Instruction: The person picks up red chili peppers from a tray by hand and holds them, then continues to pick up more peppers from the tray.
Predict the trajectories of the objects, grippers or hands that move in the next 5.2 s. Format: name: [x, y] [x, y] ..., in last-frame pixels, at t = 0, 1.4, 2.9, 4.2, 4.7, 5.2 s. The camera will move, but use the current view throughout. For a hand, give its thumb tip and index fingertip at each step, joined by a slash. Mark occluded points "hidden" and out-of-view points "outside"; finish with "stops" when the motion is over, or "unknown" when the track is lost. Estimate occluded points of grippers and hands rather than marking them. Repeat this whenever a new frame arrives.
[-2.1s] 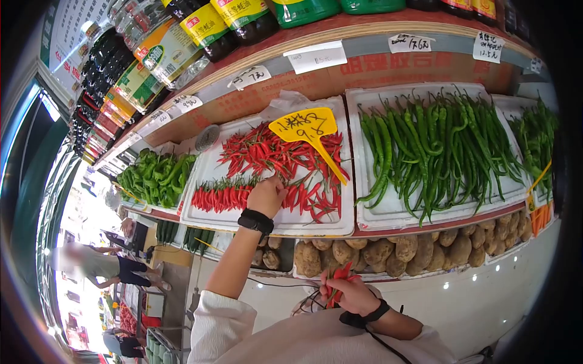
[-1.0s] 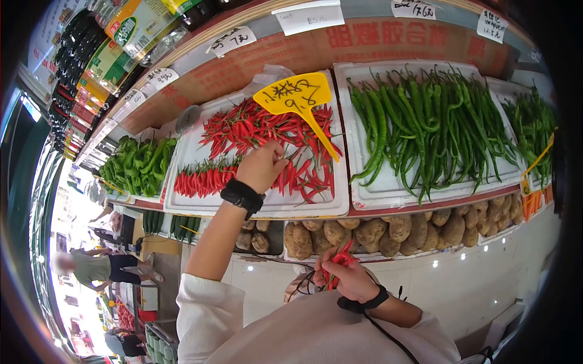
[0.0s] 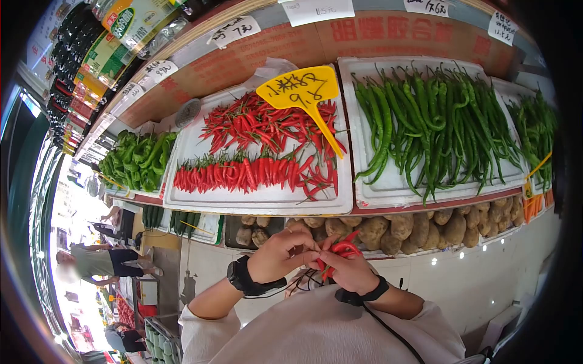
bunch of red chili peppers: [338, 254] [327, 261] [339, 260] [340, 251] [337, 256] [333, 253]
red chili pepper: hidden hidden hidden hidden [331, 247] [310, 250]
left hand: [313, 257]/[314, 248] [313, 257]/[315, 250] [285, 165]/[281, 162] [272, 166]/[269, 165] [313, 239]/[316, 232] [303, 254]/[302, 245]
right hand: [325, 253]/[325, 250] [318, 261]/[304, 261] [332, 256]/[317, 261] [334, 250]/[330, 255] [330, 258]/[317, 255] [322, 253]/[313, 252]

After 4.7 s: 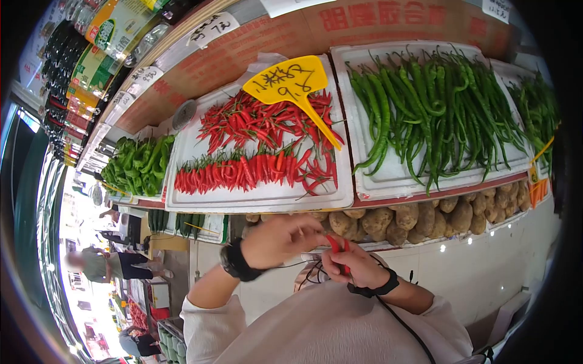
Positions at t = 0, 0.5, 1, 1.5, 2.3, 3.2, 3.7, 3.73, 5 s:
bunch of red chili peppers: [339, 251] [335, 248] [338, 251] [341, 255] [313, 254] [309, 259] [306, 262] [306, 261] hidden
red chili pepper: [332, 243] [311, 247] [260, 170] [264, 168] hidden hidden hidden hidden hidden
left hand: [313, 236]/[316, 228] [304, 251]/[302, 242] [256, 182]/[256, 179] [264, 164]/[262, 169] [303, 248]/[303, 242] [249, 169]/[242, 160] [289, 258]/[292, 244] [291, 263]/[295, 247] [256, 161]/[250, 162]
right hand: [332, 254]/[319, 251] [324, 249]/[314, 248] [341, 240]/[330, 238] [336, 250]/[322, 240] [314, 265]/[305, 248] [331, 252]/[321, 254] [313, 247]/[305, 248] [309, 246]/[301, 246] [310, 174]/[305, 162]

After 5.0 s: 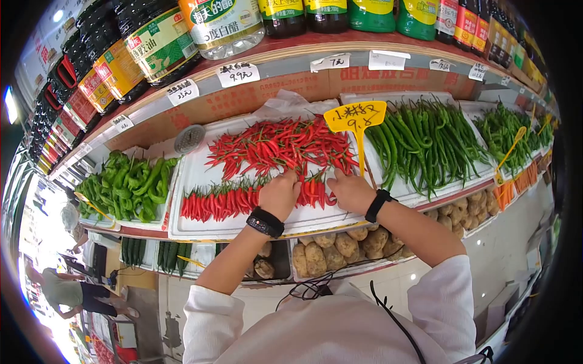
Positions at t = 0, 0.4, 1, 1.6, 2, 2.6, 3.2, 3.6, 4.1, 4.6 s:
bunch of red chili peppers: hidden hidden [339, 183] [341, 181] [342, 178] [343, 176] [328, 193] [319, 199] [312, 225] [278, 264]
left hand: [298, 184]/[291, 185] [298, 230]/[295, 227] [283, 276]/[285, 271] [305, 251]/[305, 229] [339, 214]/[323, 184] [331, 184]/[337, 175] [329, 205]/[337, 207] [317, 205]/[325, 201] [318, 228]/[324, 225] [279, 259]/[289, 261]
right hand: [340, 196]/[335, 187] [338, 193]/[333, 186] [341, 186]/[342, 184] [347, 175]/[343, 177] [351, 171]/[350, 172] [349, 172]/[346, 174] [340, 183]/[333, 186] [343, 175]/[335, 174] [322, 215]/[322, 207] [332, 210]/[340, 205]

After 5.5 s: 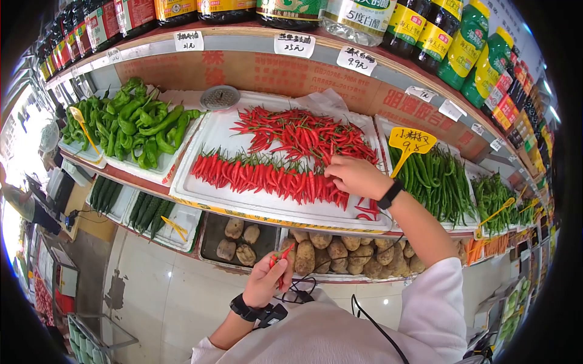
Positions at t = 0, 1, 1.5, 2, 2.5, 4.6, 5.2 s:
bunch of red chili peppers: [280, 260] [306, 257] [293, 258] [291, 259] [294, 260] stops
left hand: [282, 260]/[290, 262] [319, 252]/[328, 253] [304, 253]/[313, 249] [302, 256]/[313, 251] [305, 256]/[316, 253] [306, 260]/[316, 259] [308, 259]/[317, 260]
right hand: [338, 182]/[333, 177] [356, 253]/[356, 246] [363, 199]/[369, 199] [370, 210]/[371, 206] [364, 202]/[361, 198] [366, 204]/[366, 200] [361, 193]/[364, 188]

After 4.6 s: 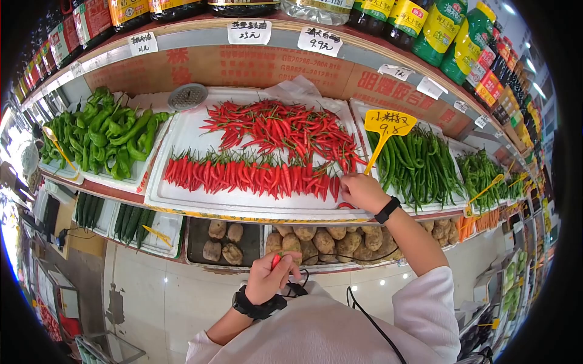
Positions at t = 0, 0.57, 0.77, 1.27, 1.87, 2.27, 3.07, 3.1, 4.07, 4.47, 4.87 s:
bunch of red chili peppers: [276, 261] [277, 262] [275, 262] [278, 261] [276, 262] [274, 262] [275, 263] [275, 263] [308, 254] hidden hidden
left hand: [287, 258]/[298, 256] [289, 258]/[299, 257] [286, 258]/[297, 257] [288, 258]/[299, 257] [288, 258]/[299, 257] [285, 258]/[296, 258] [286, 259]/[296, 260] [287, 258]/[296, 259] [304, 261]/[315, 262] [300, 263]/[311, 259] [296, 263]/[306, 255]
right hand: [346, 193]/[347, 189] [340, 181]/[343, 175] [343, 175]/[346, 172] [344, 186]/[334, 174] [349, 167]/[340, 163] [337, 181]/[328, 177] [345, 187]/[338, 180] [342, 190]/[337, 185] [322, 241]/[313, 236] [340, 176]/[337, 175] [337, 173]/[338, 162]

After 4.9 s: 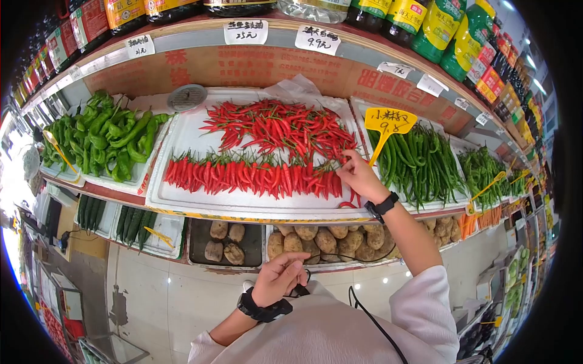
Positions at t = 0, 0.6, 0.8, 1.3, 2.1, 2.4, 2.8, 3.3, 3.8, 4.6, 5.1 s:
red chili pepper: hidden [298, 269] [329, 199] [337, 183] hidden hidden hidden hidden hidden hidden hidden
curved red chili pepper: [347, 204] [347, 204] [347, 204] [347, 204] [348, 199] [349, 197] [349, 195] [348, 189] [350, 186] hidden hidden
left hand: [297, 263]/[307, 255] [292, 249]/[302, 234] [285, 251]/[298, 237] [283, 257]/[298, 251] [290, 254]/[305, 253] [293, 257]/[306, 253] [293, 259]/[305, 254] [291, 260]/[302, 254] [292, 263]/[303, 255] [264, 272]/[276, 265] [239, 281]/[251, 275]
right hand: [338, 172]/[339, 161] [312, 254]/[307, 248] [336, 193]/[332, 192] [335, 170]/[337, 169] [347, 191]/[347, 184] [346, 180]/[350, 176] [353, 185]/[359, 184] [349, 182]/[358, 184] [357, 188]/[361, 186] [355, 190]/[361, 186] [351, 195]/[364, 194]

